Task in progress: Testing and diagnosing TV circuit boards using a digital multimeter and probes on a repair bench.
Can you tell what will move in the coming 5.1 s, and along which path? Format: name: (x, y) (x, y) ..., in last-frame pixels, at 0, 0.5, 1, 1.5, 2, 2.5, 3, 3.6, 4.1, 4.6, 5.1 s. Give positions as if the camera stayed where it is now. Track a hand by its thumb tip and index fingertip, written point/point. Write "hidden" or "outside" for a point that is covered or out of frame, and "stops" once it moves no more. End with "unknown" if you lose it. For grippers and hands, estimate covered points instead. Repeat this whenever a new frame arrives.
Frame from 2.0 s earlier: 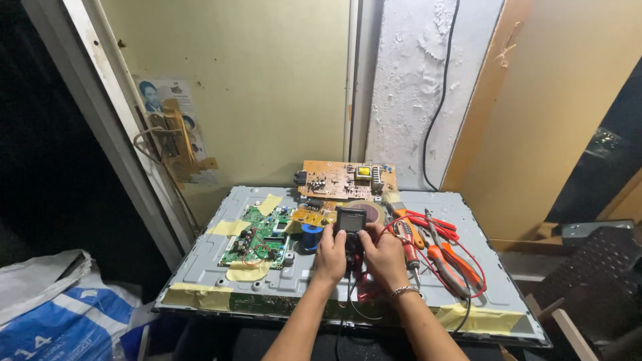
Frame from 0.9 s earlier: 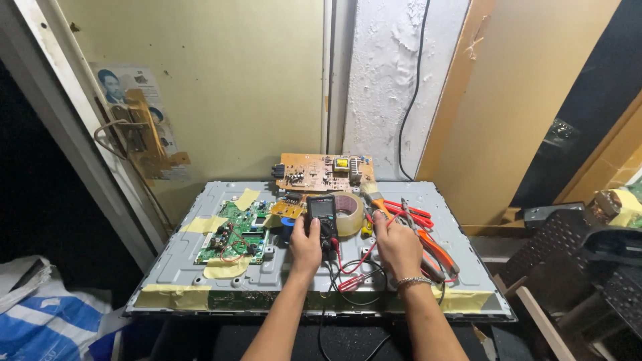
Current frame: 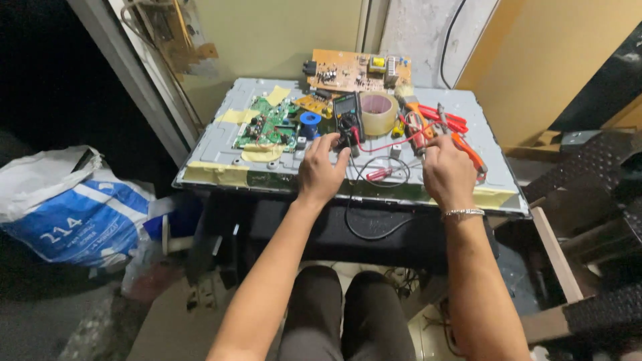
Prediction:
black digital multimeter: (348, 117) (347, 117) (347, 117) (347, 117) (347, 116) (353, 101) (352, 99) (332, 103) (336, 97) (284, 201) (234, 201)
test probe with red lead: hidden hidden hidden hidden hidden hidden hidden hidden hidden (434, 115) (431, 100)
test probe with black lead: hidden hidden hidden hidden hidden hidden hidden (450, 66) (551, 144) (447, 120) (442, 97)
left hand: (349, 151)/(339, 138) (352, 176)/(347, 165) (351, 173)/(347, 163) (347, 166)/(344, 154) (366, 125)/(336, 101) (367, 112)/(341, 72) (365, 93)/(318, 70) (320, 82)/(345, 72) (322, 74)/(351, 67) (264, 189)/(259, 161) (204, 177)/(230, 172)
right hand: (433, 148)/(427, 146) (366, 275)/(372, 277) (364, 264)/(369, 264) (357, 277)/(357, 275) (421, 113)/(416, 105) (405, 104)/(409, 103) (398, 120)/(400, 106) (470, 78)/(466, 63) (587, 154)/(574, 141) (438, 120)/(443, 130) (439, 118)/(432, 125)

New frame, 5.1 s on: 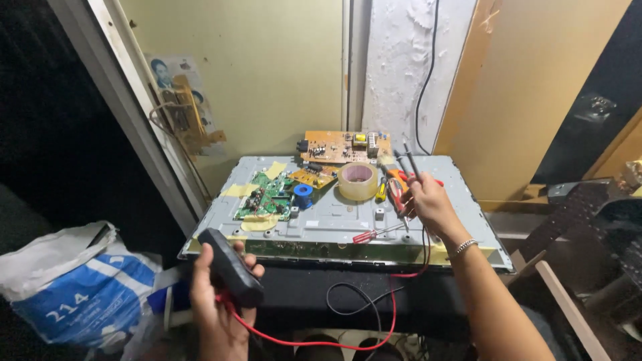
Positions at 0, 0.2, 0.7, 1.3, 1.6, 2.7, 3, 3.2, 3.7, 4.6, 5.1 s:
black digital multimeter: (231, 268) (169, 277) (260, 240) (263, 261) (283, 265) (334, 170) (334, 172) (338, 175) (349, 184) (333, 190) (341, 190)
test probe with red lead: (404, 168) (362, 224) (328, 290) stops
test probe with black lead: (413, 165) (361, 217) (331, 286) stops
roll of clear packing tape: (357, 180) (357, 180) (357, 180) (346, 177) (350, 179) (352, 166) (352, 166) (352, 166) (352, 166) (362, 181) (368, 177)
left hand: (206, 248)/(228, 242) (127, 266)/(169, 232) (248, 223)/(252, 203) (255, 246)/(259, 229) (279, 247)/(279, 230) (337, 154)/(329, 150) (332, 159)/(342, 157) (336, 164)/(349, 162) (345, 163)/(355, 167) (336, 159)/(337, 175) (330, 169)/(330, 171)
right hand: (414, 183)/(409, 190) (366, 233)/(374, 241) (356, 199)/(371, 197) (345, 171)/(345, 180) (354, 165)/(350, 173) (359, 181)/(354, 173) (348, 189)/(343, 174) (347, 186)/(342, 174) (366, 175)/(358, 175) (366, 196)/(368, 185) (371, 193)/(372, 182)

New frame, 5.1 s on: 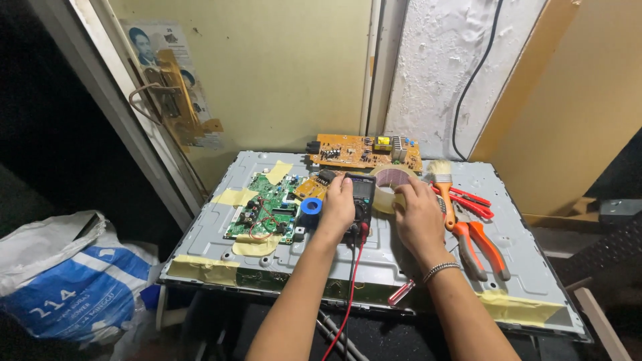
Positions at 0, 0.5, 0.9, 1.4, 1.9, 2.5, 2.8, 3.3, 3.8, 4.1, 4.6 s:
test probe with red lead: (334, 340) (334, 340) (334, 340) (334, 340) (334, 340) outside outside (218, 286) (246, 281) stops
test probe with black lead: (343, 338) (343, 338) (343, 338) (343, 338) (348, 340) (415, 360) (511, 330) (477, 228) (390, 277) (411, 271) (441, 230)
small screwdriver with translucent red handle: (403, 292) (403, 292) (403, 292) (403, 292) (403, 292) (403, 292) (403, 292) (403, 292) (403, 292) (403, 292) (433, 235)
left hand: (347, 178)/(346, 178) (353, 204)/(349, 182) (346, 196)/(329, 179) outside/(322, 355) (324, 360)/(322, 360) outside (327, 357)/(337, 357) (231, 274)/(252, 272) (259, 269)/(264, 262) stops
right hand: (394, 206)/(396, 193) (397, 201)/(401, 186) (411, 191)/(412, 176) outside/(372, 344) outside outside outside/(514, 334) (485, 225)/(473, 232) (400, 319)/(387, 295) (423, 313)/(408, 294) (435, 256)/(428, 235)

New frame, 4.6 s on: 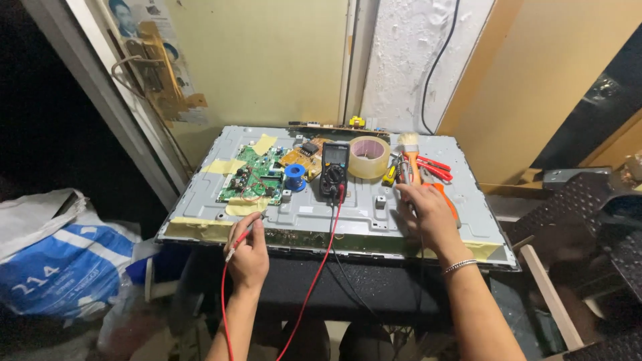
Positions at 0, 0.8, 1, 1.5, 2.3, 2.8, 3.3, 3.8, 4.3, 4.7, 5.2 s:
test probe with red lead: (246, 232) (250, 231) (247, 233) (249, 234) (262, 235) (277, 242) (257, 237) (282, 235) (284, 236) (280, 237) (312, 320)
test probe with black lead: (407, 183) (451, 275) (464, 280) (462, 274) (463, 276) (462, 276) (380, 256) (343, 255) (342, 255) (345, 254) (346, 339)
left hand: (257, 221)/(260, 214) (265, 225)/(268, 223) (263, 226)/(265, 224) (266, 229)/(271, 229) (277, 233)/(281, 233) (292, 240)/(298, 237) (267, 225)/(273, 217) (292, 228)/(285, 212) (294, 228)/(287, 212) (294, 230)/(285, 213) (336, 297)/(338, 285)
right hand: (403, 205)/(397, 187) (436, 263)/(432, 252) (443, 261)/(443, 258) (440, 258)/(440, 255) (439, 259)/(439, 256) (439, 259)/(439, 257) (344, 242)/(333, 233) (313, 243)/(310, 235) (311, 243)/(309, 237) (317, 241)/(314, 231) (331, 318)/(307, 293)

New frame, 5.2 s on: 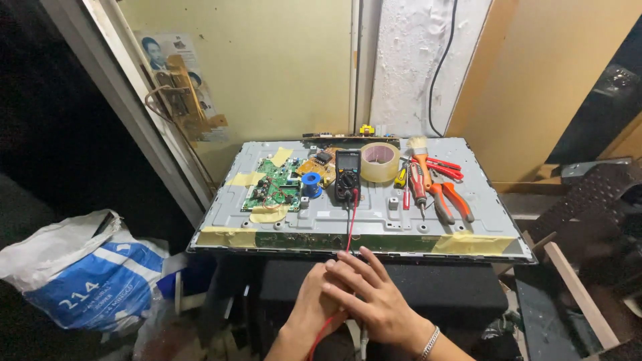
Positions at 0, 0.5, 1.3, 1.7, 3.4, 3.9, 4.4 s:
test probe with red lead: (331, 319) (507, 244) (483, 135) (399, 211) (344, 180) stops
test probe with black lead: (363, 331) (549, 248) (486, 116) (414, 177) (327, 200) stops
large brown and green circuit board: (350, 136) (350, 136) (350, 136) (350, 136) (350, 135) (351, 122) (399, 100)
left hand: (352, 293)/(353, 282) outside/(451, 337) (443, 342)/(454, 341) (369, 156)/(380, 166) unknown
right hand: (346, 306)/(323, 285) (507, 223)/(487, 217) (499, 121)/(484, 122) (384, 192)/(374, 179) (377, 133)/(384, 130) (382, 107)/(387, 108) (436, 155)/(434, 158)

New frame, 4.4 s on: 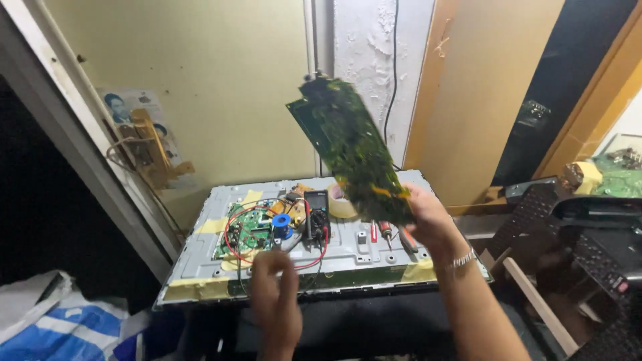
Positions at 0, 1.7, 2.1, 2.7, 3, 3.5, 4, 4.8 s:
large brown and green circuit board: (349, 150) hidden hidden (243, 351) (343, 254) (382, 218) (390, 216) (397, 221)
small screwdriver with translucent red handle: (374, 231) (389, 217) (400, 222) (400, 222) (400, 222) hidden hidden hidden
large screwdriver with red patterned handle: (386, 229) (387, 203) (393, 206) (393, 206) (393, 206) hidden hidden hidden
orange and grey pliers: (407, 239) (423, 217) stops
right hand: (386, 196)/(386, 199) (379, 227)/(370, 214) (360, 224)/(361, 223) (415, 264)/(412, 263) (436, 274)/(434, 276) (422, 273)/(417, 268) (421, 272)/(422, 270) (439, 265)/(431, 279)

